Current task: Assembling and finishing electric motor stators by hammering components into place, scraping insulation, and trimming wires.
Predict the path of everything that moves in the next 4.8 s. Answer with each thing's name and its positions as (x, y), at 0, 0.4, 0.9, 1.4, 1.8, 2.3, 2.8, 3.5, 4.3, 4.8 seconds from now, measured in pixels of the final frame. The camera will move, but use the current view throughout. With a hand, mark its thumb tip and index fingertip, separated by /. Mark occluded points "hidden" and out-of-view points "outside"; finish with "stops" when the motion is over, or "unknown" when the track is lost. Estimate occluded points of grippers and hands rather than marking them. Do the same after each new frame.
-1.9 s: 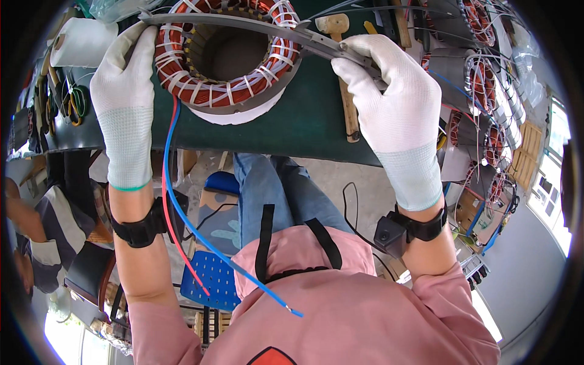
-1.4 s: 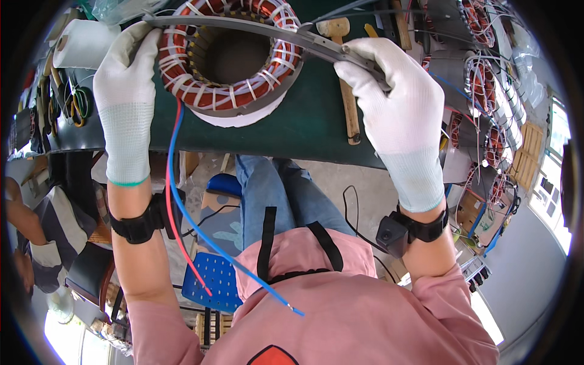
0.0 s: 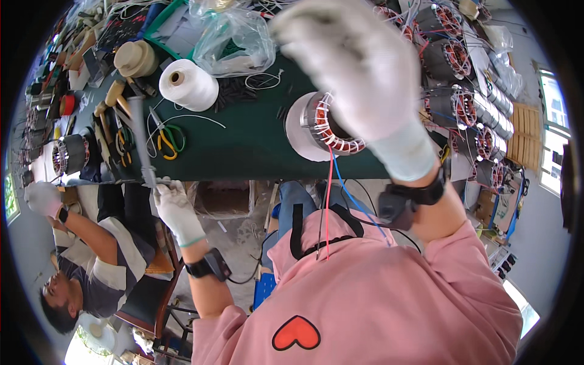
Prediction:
copper-wound stator with lead wires: (330, 125) (330, 125) (344, 116) (334, 112) (374, 133) (381, 137) (397, 144) (380, 135) (351, 117) (386, 139)
left hand: (157, 189)/(159, 184) (191, 158)/(192, 149) (325, 152)/(340, 141) (352, 144)/(358, 137) (387, 124)/(380, 115) (405, 111)/(391, 102) (402, 120)/(401, 108) (405, 119)/(398, 111) (372, 134)/(369, 126) (413, 126)/(399, 118)
right hand: (281, 50)/(276, 42) (372, 163)/(368, 154) (357, 185)/(361, 178) (378, 183)/(378, 167) (374, 195)/(367, 186) (376, 198)/(370, 193) (437, 117)/(437, 101) (443, 115)/(438, 84) (385, 179)/(377, 173) (380, 187)/(372, 182)

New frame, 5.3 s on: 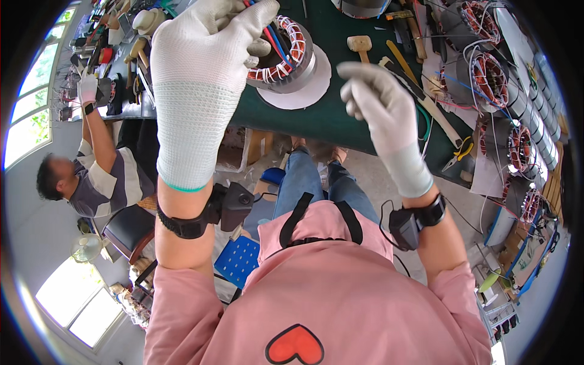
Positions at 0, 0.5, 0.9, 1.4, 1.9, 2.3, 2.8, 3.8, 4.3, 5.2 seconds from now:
copper-wound stator with lead wires: (283, 57) (279, 60) (288, 54) (285, 55) (271, 48) (270, 52) (270, 52) (269, 53) (264, 56) (271, 52)
left hand: (261, 2)/(253, 19) (277, 7)/(273, 26) (267, 7)/(257, 7) (249, 1)/outside (275, 79)/(274, 49) (281, 86)/(277, 62) (288, 85)/(280, 62) (261, 88)/(273, 61) (265, 93)/(271, 67) (274, 91)/(280, 56)
right hand: (354, 88)/(338, 77) outside (330, 3)/(311, 3) (301, 57)/(301, 53) (296, 97)/(303, 89) (303, 73)/(310, 68) (298, 72)/(302, 69) (303, 73)/(308, 63) (300, 65)/(301, 62) (302, 71)/(304, 59)

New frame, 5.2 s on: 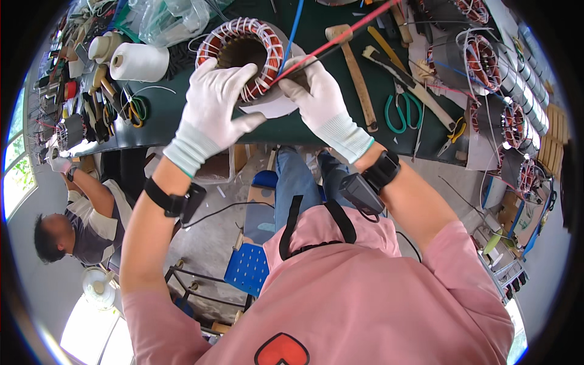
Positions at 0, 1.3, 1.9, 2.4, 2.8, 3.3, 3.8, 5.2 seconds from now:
copper-wound stator with lead wires: (245, 60) (251, 75) (245, 61) (240, 58) (253, 66) (206, 70) (186, 129) (295, 111)
left hand: (256, 106)/(257, 65) (219, 37)/(215, 35) (248, 106)/(222, 40) (195, 105)/(201, 95) (306, 102)/(276, 85) (205, 98)/(203, 97) (168, 145)/(179, 151) (249, 118)/(268, 123)
right hand: (284, 79)/(285, 64) (315, 149)/(306, 145) (334, 126)/(324, 121) (329, 129)/(322, 127) (312, 61)/(303, 64) (286, 70)/(282, 73) (225, 125)/(225, 137) (332, 100)/(324, 107)

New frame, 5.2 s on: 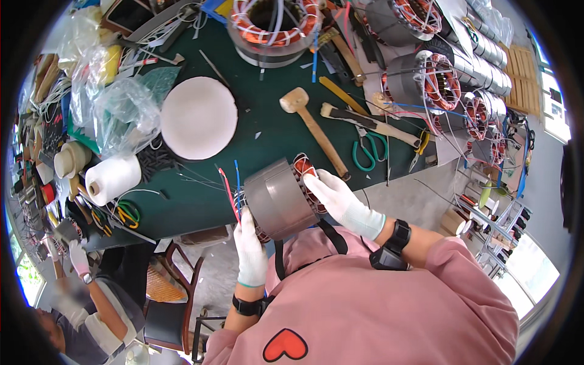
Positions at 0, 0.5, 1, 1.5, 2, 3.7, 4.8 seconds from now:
copper-wound stator with lead wires: (279, 199) (272, 197) (267, 199) (273, 198) (312, 182) (283, 199) (232, 200)
flat yellow scraper stick: (342, 95) (342, 95) (325, 92) (326, 249) (243, 222) (323, 234) (321, 171)
left hand: (242, 211)/(258, 207) (222, 210)/(228, 196) (218, 222)/(216, 208) (316, 255)/(313, 240) (251, 233)/(250, 228) (316, 248)/(319, 246) (227, 243)/(222, 231)
right hand: (308, 182)/(302, 185) (334, 80)/(332, 76) (343, 99)/(339, 91) (341, 245)/(333, 241) (342, 188)/(337, 191) (338, 222)/(331, 224) (305, 180)/(304, 177)

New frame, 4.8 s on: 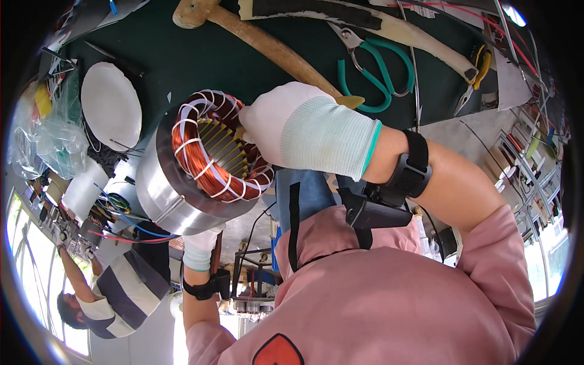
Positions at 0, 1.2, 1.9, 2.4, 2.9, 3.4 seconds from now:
copper-wound stator with lead wires: (203, 164) (196, 136) (227, 139) (189, 138) (204, 167) (192, 152)
flat yellow scraper stick: (297, 117) (258, 141) (297, 156) (252, 152) (266, 197) (295, 106)
left hand: (209, 213)/(205, 199) (182, 184)/(180, 172) (133, 142)/(143, 134) (186, 192)/(168, 184) (170, 221)/(171, 193) (204, 220)/(183, 196)
right hand: (262, 140)/(267, 132) (231, 167)/(235, 134) (270, 173)/(275, 125) (225, 175)/(231, 141) (249, 202)/(249, 165) (243, 115)/(249, 101)

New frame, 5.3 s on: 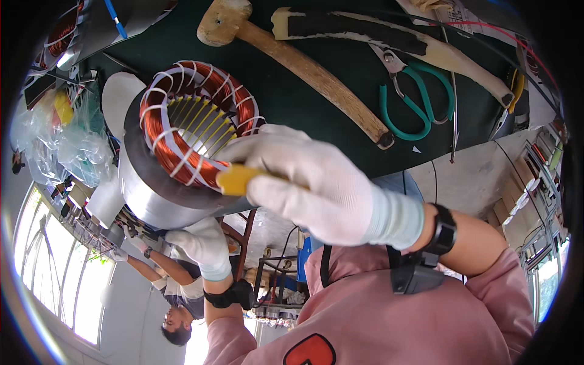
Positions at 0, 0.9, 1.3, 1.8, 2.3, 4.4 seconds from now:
copper-wound stator with lead wires: (187, 144) (194, 144) (190, 138) (193, 140) (189, 134) (206, 119)
flat yellow scraper stick: (251, 181) (283, 183) (275, 191) (273, 148) (271, 137) (189, 197)
left hand: (168, 228)/(173, 185) (189, 221)/(168, 200) (191, 205)/(164, 195) (170, 216)/(163, 190) (185, 205)/(154, 193) (187, 167)/(192, 163)
right hand: (257, 185)/(256, 179) (287, 191)/(273, 185) (277, 201)/(266, 193) (276, 164)/(272, 165) (275, 143)/(268, 160) (187, 72)/(206, 64)

